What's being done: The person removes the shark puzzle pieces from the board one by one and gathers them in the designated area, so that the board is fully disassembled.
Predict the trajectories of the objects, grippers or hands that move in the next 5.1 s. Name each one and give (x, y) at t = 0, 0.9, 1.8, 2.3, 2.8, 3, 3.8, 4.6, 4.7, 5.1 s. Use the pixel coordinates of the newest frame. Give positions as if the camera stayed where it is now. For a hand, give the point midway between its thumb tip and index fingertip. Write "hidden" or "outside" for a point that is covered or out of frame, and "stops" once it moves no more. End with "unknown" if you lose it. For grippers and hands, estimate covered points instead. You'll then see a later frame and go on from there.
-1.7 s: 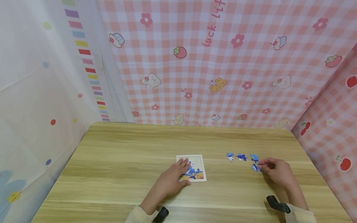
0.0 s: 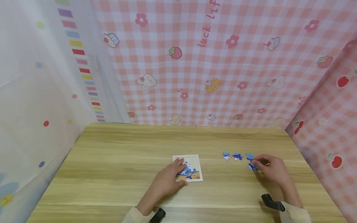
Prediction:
left hand: (186, 170) (180, 166) unknown
right hand: (248, 158) (232, 160) (207, 162) (194, 163) (188, 165) (188, 166) (188, 165) (189, 165) (189, 165) (193, 163)

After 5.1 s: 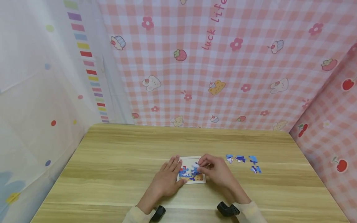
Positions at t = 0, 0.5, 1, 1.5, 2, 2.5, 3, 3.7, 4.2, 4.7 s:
white and light blue puzzle piece: (195, 168) (212, 167) (228, 164) (237, 165) (242, 167) (244, 168) (244, 169) hidden hidden (244, 169)
right hand: (196, 165) (211, 164) (227, 161) (235, 161) (241, 164) (241, 165) (241, 163) (230, 162) (220, 163) (213, 163)

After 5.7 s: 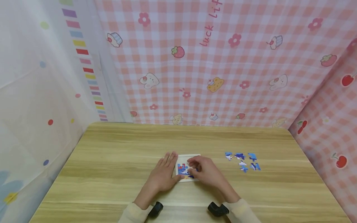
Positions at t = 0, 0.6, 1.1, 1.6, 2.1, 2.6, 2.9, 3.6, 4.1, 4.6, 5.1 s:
blue and red puzzle piece: (182, 167) (182, 168) (183, 168) (185, 166) (197, 164) (212, 163) (221, 163) (230, 166) stops
right hand: (187, 163) (183, 165) (184, 164) (187, 163) (199, 162) (213, 160) (221, 160) (230, 161) (230, 161) (231, 160) (224, 159)

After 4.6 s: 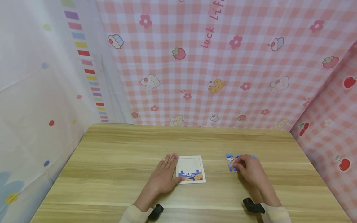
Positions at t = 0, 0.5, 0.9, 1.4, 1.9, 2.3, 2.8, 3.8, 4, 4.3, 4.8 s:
orange and blue corner puzzle piece: (199, 177) (199, 177) (199, 177) (199, 177) (195, 178) (196, 178) (195, 178) (195, 178) (199, 176) (206, 175) (215, 177)
right hand: (232, 162) (225, 161) (214, 164) (200, 170) (195, 175) (195, 175) (195, 175) (196, 173) (198, 172) (205, 170) (215, 172)

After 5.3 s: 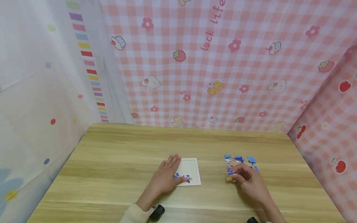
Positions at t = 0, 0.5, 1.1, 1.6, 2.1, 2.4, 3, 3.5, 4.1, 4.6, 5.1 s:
orange and blue corner puzzle piece: (230, 177) (249, 174) (260, 180) stops
right hand: (229, 172) (247, 169) (256, 175) (256, 175) (252, 174) (239, 171) (215, 167) (195, 168) (184, 176) stops

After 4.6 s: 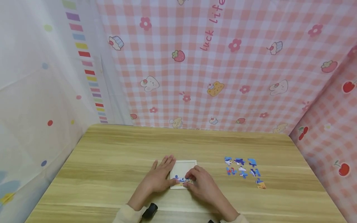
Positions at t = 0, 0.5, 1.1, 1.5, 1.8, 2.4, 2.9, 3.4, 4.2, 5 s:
blue, white and yellow puzzle piece: (186, 181) (186, 181) (187, 181) (187, 179) (194, 176) (213, 173) (228, 173) (243, 178) (246, 182) hidden
right hand: (184, 178) (184, 178) (185, 178) (188, 175) (194, 173) (212, 171) (227, 170) (241, 174) (244, 178) (234, 176)

